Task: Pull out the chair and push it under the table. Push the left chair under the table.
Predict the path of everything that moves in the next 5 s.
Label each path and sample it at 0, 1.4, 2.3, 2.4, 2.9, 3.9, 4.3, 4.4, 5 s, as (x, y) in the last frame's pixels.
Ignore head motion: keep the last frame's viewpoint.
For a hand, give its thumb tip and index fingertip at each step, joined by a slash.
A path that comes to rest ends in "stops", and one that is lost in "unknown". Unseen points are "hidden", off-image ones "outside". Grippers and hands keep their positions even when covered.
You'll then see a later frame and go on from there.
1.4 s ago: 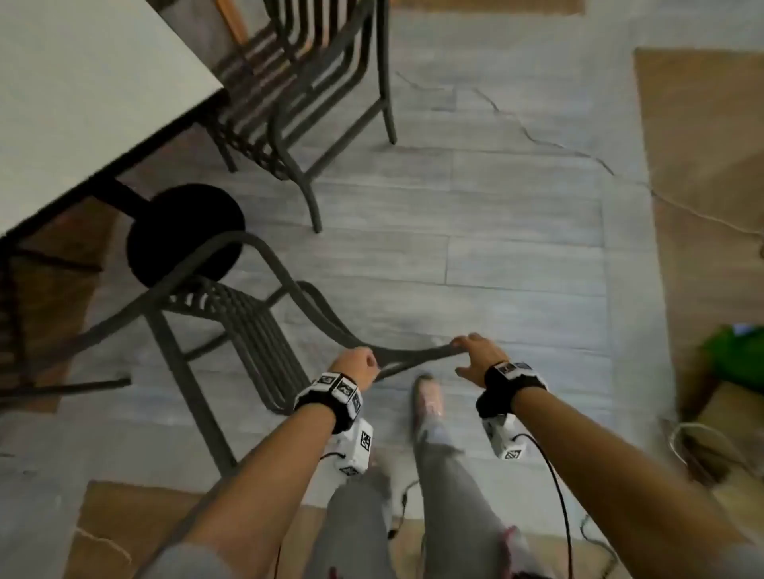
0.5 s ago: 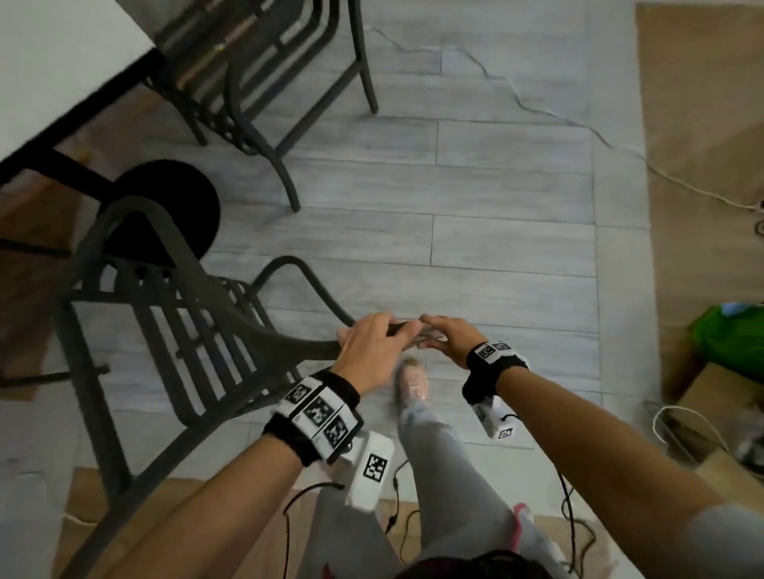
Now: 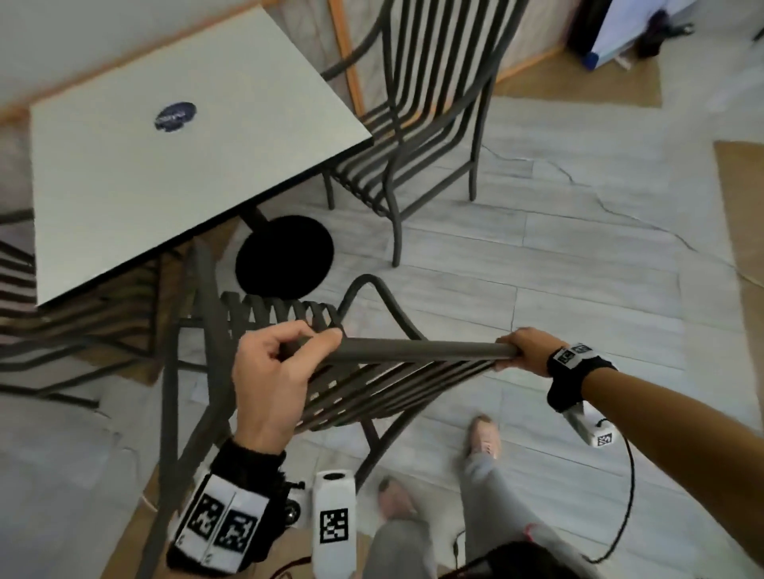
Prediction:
dark slatted metal armchair: (322, 376) (306, 399) (266, 305) (257, 287) (257, 290) (248, 296) stops
dark slatted metal armchair: (66, 328) (66, 328) (66, 328) (66, 328) (66, 328) outside outside outside outside
left hand: (337, 329)/(327, 363) (141, 563)/(119, 566) (120, 390)/(122, 392) (111, 361)/(113, 365) (115, 348)/(115, 351) outside outside outside outside
right hand: (490, 368)/(496, 358) (385, 441)/(406, 432) (320, 301)/(340, 292) (306, 278)/(326, 269) (285, 283)/(316, 269) outside (35, 347)/(24, 340) (43, 341)/(37, 334) (81, 300)/(87, 300)

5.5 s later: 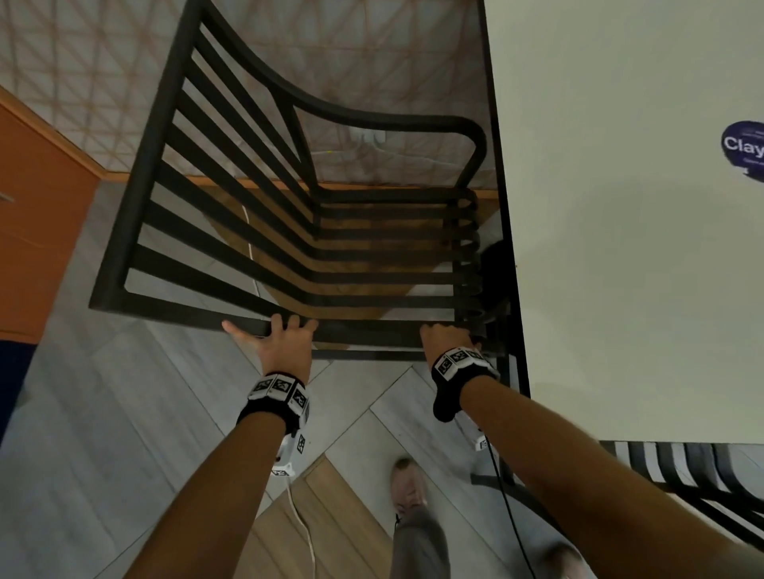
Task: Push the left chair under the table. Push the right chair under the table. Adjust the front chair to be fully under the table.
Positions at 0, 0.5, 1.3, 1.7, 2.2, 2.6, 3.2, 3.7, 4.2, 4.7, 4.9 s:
dark slatted metal armchair: (686, 484) (686, 484) (686, 484) (686, 484) (686, 484) (686, 484) (686, 484) (686, 484) (686, 484) (686, 484) (721, 484)
dark slatted metal armchair: (304, 239) (333, 242) (183, 173) stops
left hand: (296, 357)/(311, 332) (344, 381)/(353, 353) outside outside outside outside outside outside outside outside outside
right hand: (437, 356)/(433, 342) (423, 379)/(412, 339) outside outside outside outside outside outside outside outside outside

